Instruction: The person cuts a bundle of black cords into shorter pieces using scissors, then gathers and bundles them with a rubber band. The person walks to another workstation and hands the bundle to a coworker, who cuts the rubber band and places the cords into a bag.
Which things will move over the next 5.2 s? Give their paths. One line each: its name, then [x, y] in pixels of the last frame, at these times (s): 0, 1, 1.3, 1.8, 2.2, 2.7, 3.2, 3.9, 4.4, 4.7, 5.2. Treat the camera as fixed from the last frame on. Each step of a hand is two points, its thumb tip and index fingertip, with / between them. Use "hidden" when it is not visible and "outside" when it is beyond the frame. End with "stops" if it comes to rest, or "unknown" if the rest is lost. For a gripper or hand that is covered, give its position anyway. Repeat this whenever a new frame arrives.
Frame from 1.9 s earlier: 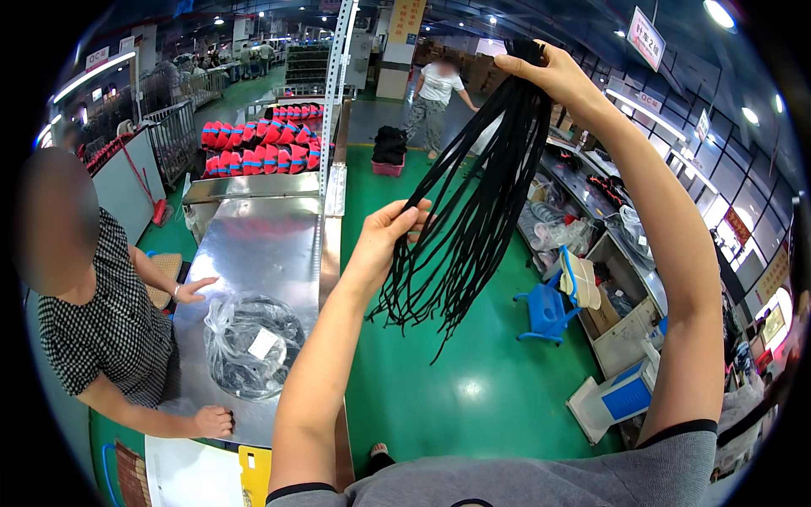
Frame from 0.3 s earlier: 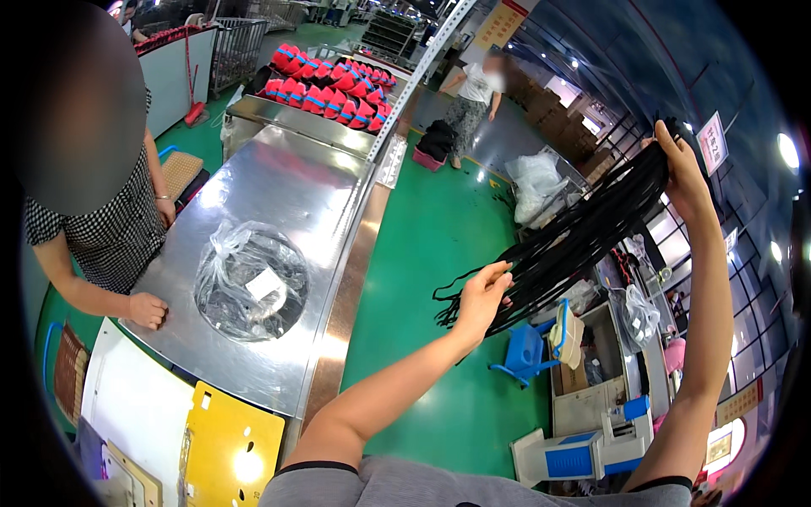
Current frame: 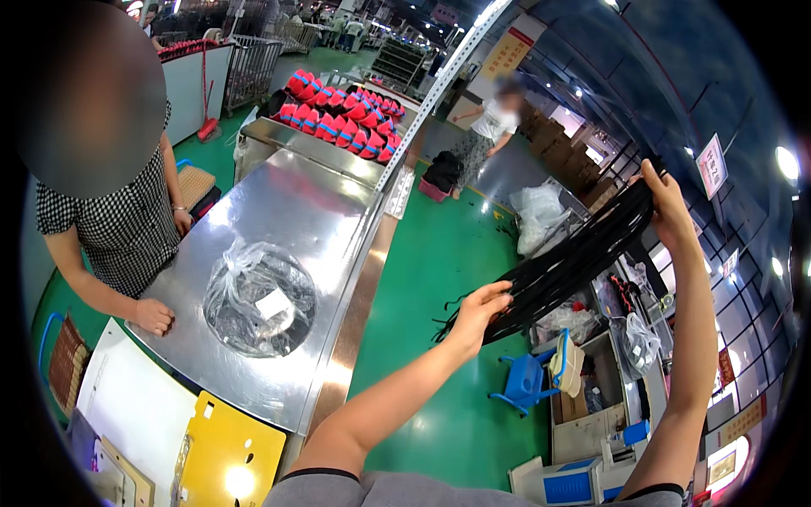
bundle of black cords: [573, 257] [544, 280] [542, 287] [533, 305] [522, 334] [506, 379] [514, 403] [526, 404] [569, 381] [576, 370] [584, 335]
left hand: [508, 297]/[510, 286] [450, 284]/[448, 275] [449, 293]/[447, 285] [443, 327]/[441, 319] [432, 351]/[431, 346] [430, 359]/[428, 355] [430, 368]/[429, 363] [437, 378]/[439, 369] [477, 417]/[478, 411] [495, 419]/[497, 416] [527, 383]/[526, 377]
right hand: [643, 160]/[637, 179] [612, 203]/[612, 213] [604, 207]/[604, 215] [589, 239]/[590, 248] [568, 301]/[569, 298] [558, 362]/[563, 355] [554, 390]/[558, 382] [571, 390]/[572, 380] [608, 354]/[604, 341] [621, 328]/[614, 320] [641, 288]/[632, 278]

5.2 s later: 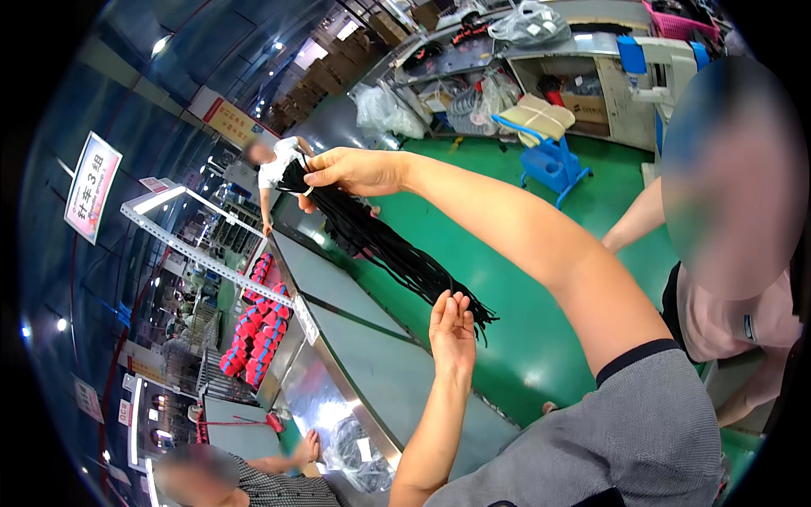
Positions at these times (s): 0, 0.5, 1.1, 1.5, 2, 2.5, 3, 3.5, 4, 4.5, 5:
bundle of black cords: [383, 245] [364, 193] [333, 192] [338, 188] [389, 133] [427, 152] [413, 183] [419, 184] [388, 219] [362, 252] [323, 297]
left hand: [450, 300]/[448, 293] [469, 299]/[470, 287] [492, 312]/[470, 305] [516, 327]/[514, 319] [504, 375]/[503, 366] [504, 388]/[502, 378] [502, 388]/[500, 379] [506, 391]/[502, 380] [506, 392]/[502, 380] [504, 390]/[499, 377] [489, 391]/[482, 378]
right hand: [306, 179]/[299, 190] [267, 130]/[263, 146] [173, 94]/[178, 118] [167, 78]/[175, 95] [251, 9]/[250, 22] [294, 24]/[289, 38] [304, 52]/[299, 66] [305, 68]/[299, 79] [281, 94]/[281, 110] [260, 154]/[258, 167] [240, 222]/[238, 226]

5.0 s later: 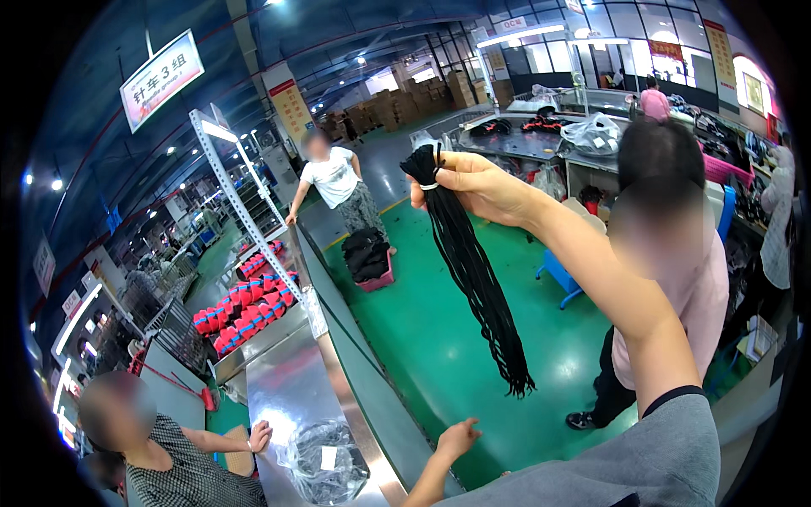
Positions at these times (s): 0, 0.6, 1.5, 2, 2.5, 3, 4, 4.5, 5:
bundle of black cords: [471, 266] [412, 233] [509, 189] [415, 258] [386, 268] [402, 243] [414, 212] [459, 191] [498, 163]
left hand: [482, 433]/[477, 421] [458, 387]/[456, 375] [401, 329]/[402, 326] [390, 318]/[388, 314] [385, 302]/[385, 300] [327, 249]/[350, 242] [345, 241]/[357, 239] [409, 260]/[417, 260] [409, 280]/[415, 279]
right hand: [439, 172]/[415, 177] [406, 181]/[394, 184] [508, 162]/[507, 161] [427, 227]/[426, 227] [393, 251]/[388, 253] [414, 215]/[410, 217] [423, 177]/[422, 177] [464, 139]/[468, 140] [489, 115]/[499, 113]

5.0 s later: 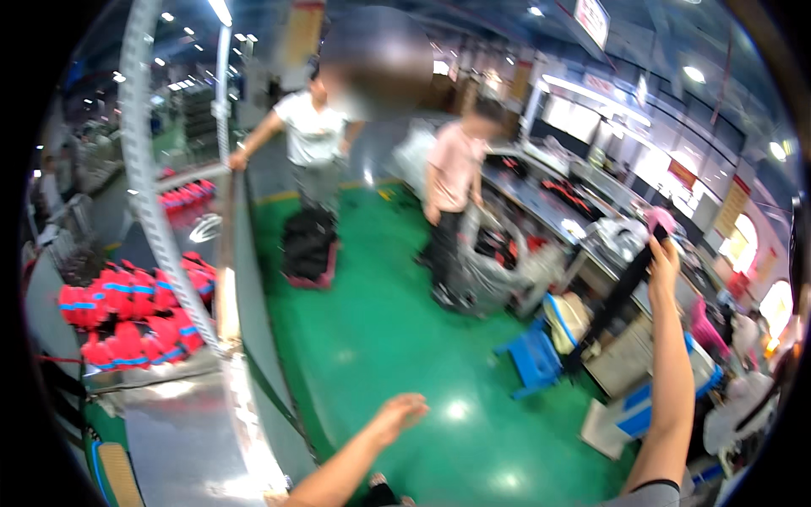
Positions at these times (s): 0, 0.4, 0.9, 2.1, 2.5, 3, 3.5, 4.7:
bundle of black cords: [616, 299] [576, 330] [550, 317] [560, 322] [559, 281] [579, 264] [564, 281] [619, 305]
left hand: [415, 403]/[420, 398] [398, 404]/[403, 401] [391, 414]/[396, 411] [393, 415]/[398, 413] [458, 377]/[461, 371] [519, 321]/[525, 324] [503, 331]/[507, 334] [535, 396]/[523, 337]
right hand: [649, 238]/[654, 239] [626, 260]/[628, 261] [603, 251]/[601, 247] [614, 250]/[610, 249] [614, 217]/[605, 212] [637, 201]/[617, 193] [618, 222]/[607, 216] [698, 192]/[679, 183]

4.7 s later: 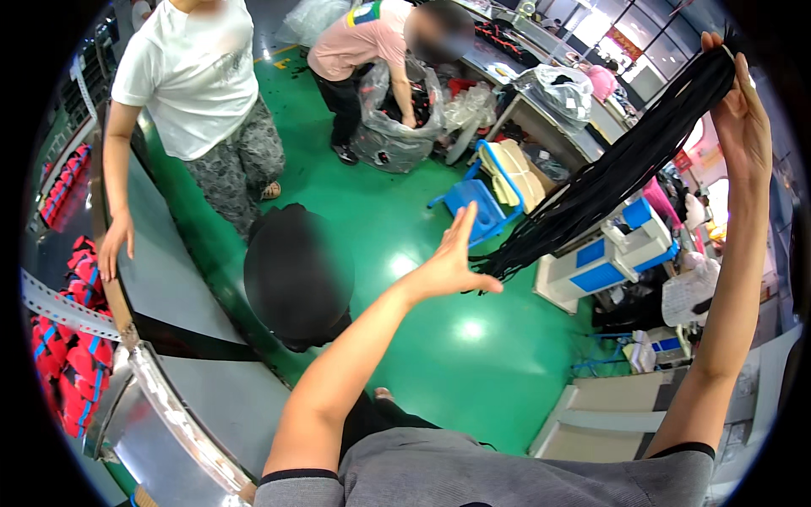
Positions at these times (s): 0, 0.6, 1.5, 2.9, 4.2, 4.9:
bundle of black cords: [615, 171] [624, 182] [615, 138] [642, 97] [631, 92] [647, 88]
left hand: [500, 291]/[471, 205] [541, 259]/[547, 262] [499, 219]/[509, 210] [501, 153]/[497, 144] [509, 150]/[515, 151] [552, 174]/[542, 141]

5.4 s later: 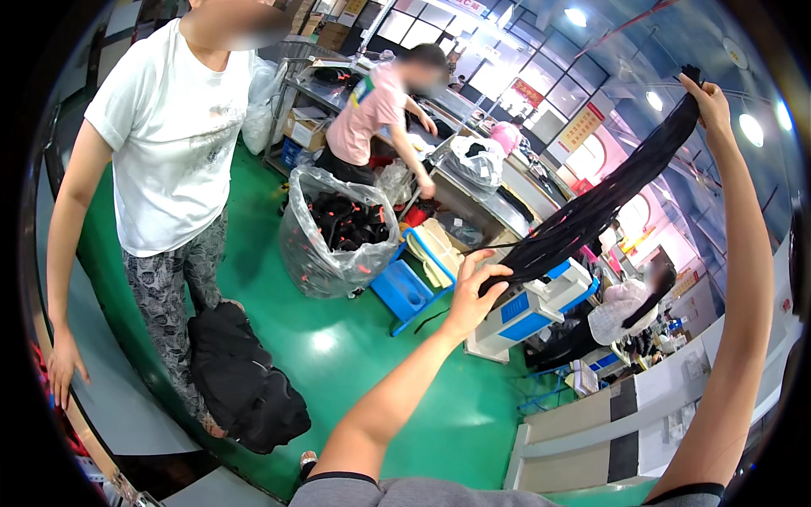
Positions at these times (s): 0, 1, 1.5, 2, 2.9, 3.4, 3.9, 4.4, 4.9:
bundle of black cords: [603, 203] [614, 213] [589, 217] [569, 180] [539, 188] [544, 213] [544, 230] [550, 237] [563, 252]
left hand: [505, 287]/[506, 276] [525, 291]/[522, 285] [485, 275]/[490, 270] [459, 255]/[465, 254] [419, 258]/[423, 256] [423, 279]/[426, 277] [422, 288]/[423, 289] [432, 295]/[432, 297] [458, 292]/[457, 293]
right hand: [680, 73]/[696, 93] [682, 95]/[697, 112] [662, 101]/[679, 116] [639, 77]/[657, 88] [608, 96]/[625, 108] [601, 122]/[615, 132] [607, 148]/[611, 155] [611, 162]/[615, 172] [621, 186]/[622, 194]

